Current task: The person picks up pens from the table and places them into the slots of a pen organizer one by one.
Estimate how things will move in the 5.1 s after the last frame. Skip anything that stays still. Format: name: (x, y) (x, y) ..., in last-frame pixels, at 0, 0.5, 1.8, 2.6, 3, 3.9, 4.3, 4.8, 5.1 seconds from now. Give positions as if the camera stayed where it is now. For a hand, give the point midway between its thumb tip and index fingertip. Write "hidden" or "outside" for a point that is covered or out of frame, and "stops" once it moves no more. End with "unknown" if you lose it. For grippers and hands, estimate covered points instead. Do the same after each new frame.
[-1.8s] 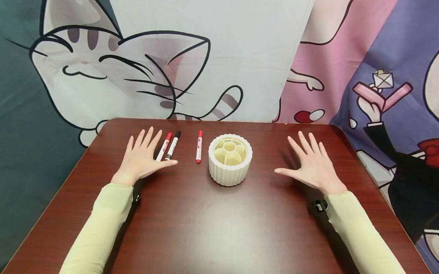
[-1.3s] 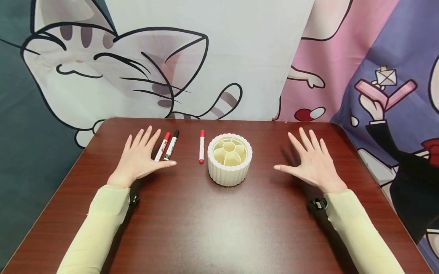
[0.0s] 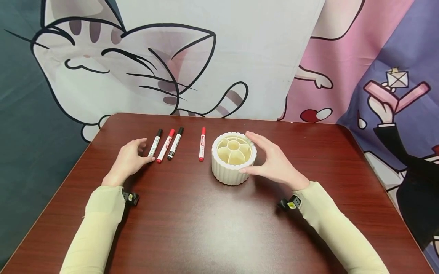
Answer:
white marker with black cap: (155, 144) (157, 144) (179, 125) (213, 131) (219, 136) (222, 142) (231, 136) stops
left hand: (148, 149) (148, 153) (165, 115) (207, 115) (217, 122) (220, 132) (197, 131) (162, 138) (160, 145)
right hand: (243, 152) (242, 152) (242, 152) (242, 152) (242, 152) (242, 152) (243, 152) (248, 158) (249, 161)

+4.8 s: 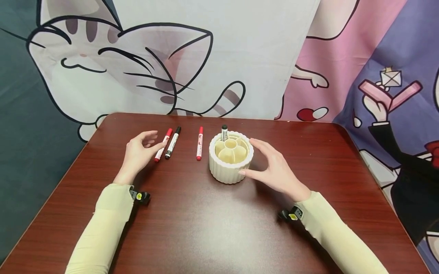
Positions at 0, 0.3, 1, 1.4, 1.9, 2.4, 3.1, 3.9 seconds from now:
white marker with red cap: (163, 145) (163, 145) (163, 144) (163, 144) (164, 143) (162, 135) (165, 120) (175, 126)
left hand: (159, 137) (158, 144) (160, 152) (158, 153) (157, 152) (154, 144) (154, 128) (164, 117)
right hand: (245, 156) (246, 160) (240, 149) stops

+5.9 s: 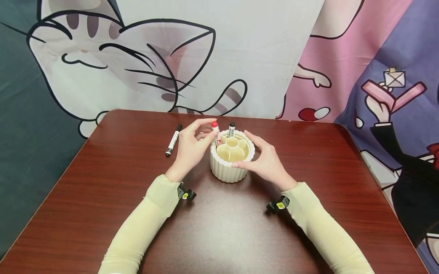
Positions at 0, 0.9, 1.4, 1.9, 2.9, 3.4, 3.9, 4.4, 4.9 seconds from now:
white marker with red cap: (217, 134) (220, 137) (231, 132) stops
white marker with black cap: (174, 141) (174, 141) (174, 141) (174, 141) (174, 141) (175, 140) (176, 139) (178, 137) (181, 124)
left hand: (215, 126) (219, 132) (202, 125) (174, 126) (172, 146) (170, 147) (168, 148) (165, 144) (164, 125)
right hand: (238, 147) (238, 147) (240, 147) (245, 153) (247, 155) (241, 149) unknown

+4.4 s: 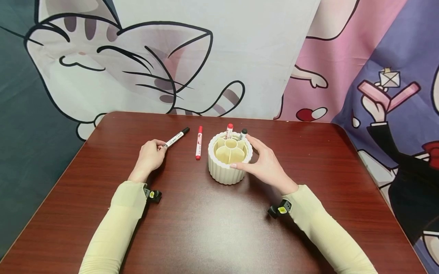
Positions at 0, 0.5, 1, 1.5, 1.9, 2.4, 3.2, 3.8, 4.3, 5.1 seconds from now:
white marker with black cap: (176, 138) (178, 125) (181, 124) (185, 114) (192, 116) (200, 127) (212, 138) (216, 140) (223, 134) (223, 134)
left hand: (163, 145) (162, 126) (163, 116) (164, 108) (173, 108) (186, 114) (208, 127) (215, 132) (204, 128) (198, 141)

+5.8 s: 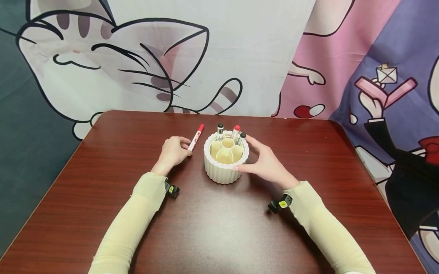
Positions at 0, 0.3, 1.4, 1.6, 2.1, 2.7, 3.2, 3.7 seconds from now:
white marker with red cap: (195, 139) (197, 139) (188, 135) (186, 129) (183, 123) (192, 125) hidden hidden
left hand: (190, 148) (188, 149) (173, 127) (171, 120) (168, 110) (179, 111) (198, 124) (207, 134)

